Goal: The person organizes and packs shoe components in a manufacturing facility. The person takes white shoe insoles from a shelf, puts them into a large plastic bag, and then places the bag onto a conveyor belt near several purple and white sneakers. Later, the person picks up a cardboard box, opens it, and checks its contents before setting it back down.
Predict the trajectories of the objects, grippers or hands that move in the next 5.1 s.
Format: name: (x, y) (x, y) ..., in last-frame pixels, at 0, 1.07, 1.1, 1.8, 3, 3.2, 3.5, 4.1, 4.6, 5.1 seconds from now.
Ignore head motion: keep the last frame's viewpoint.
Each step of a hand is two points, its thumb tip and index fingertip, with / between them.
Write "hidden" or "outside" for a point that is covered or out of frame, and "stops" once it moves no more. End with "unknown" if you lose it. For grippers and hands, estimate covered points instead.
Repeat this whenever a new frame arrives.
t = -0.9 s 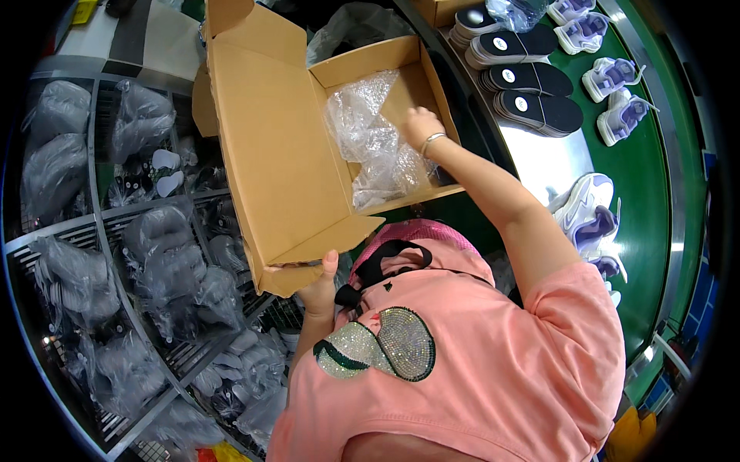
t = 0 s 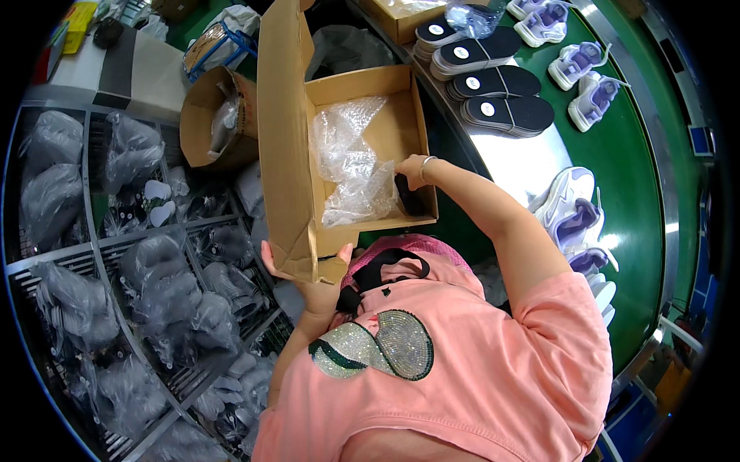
brown cardboard shoe box: (335, 156) (321, 146) (321, 146) (359, 146) (363, 137) (362, 137) (345, 146) (330, 157) (70, 195) hidden
black phone: (409, 195) (433, 267) (407, 261) hidden hidden (474, 217) (390, 228) (402, 193) (254, 159) (219, 229)
left hand: (347, 246)/(281, 235) (304, 202)/(292, 194) (305, 198)/(292, 194) (331, 240)/(305, 225) (339, 245)/(329, 230) (342, 245)/(338, 227) (335, 260)/(336, 239) (331, 219)/(342, 216) (74, 306)/(82, 276) unknown
right hand: (408, 186)/(400, 177) (434, 215)/(419, 213) (409, 220)/(401, 217) (427, 188)/(421, 190) (437, 192)/(430, 193) (486, 194)/(479, 193) (401, 202)/(391, 194) (402, 161)/(396, 166) (252, 52)/(249, 79) (225, 186)/(219, 186)

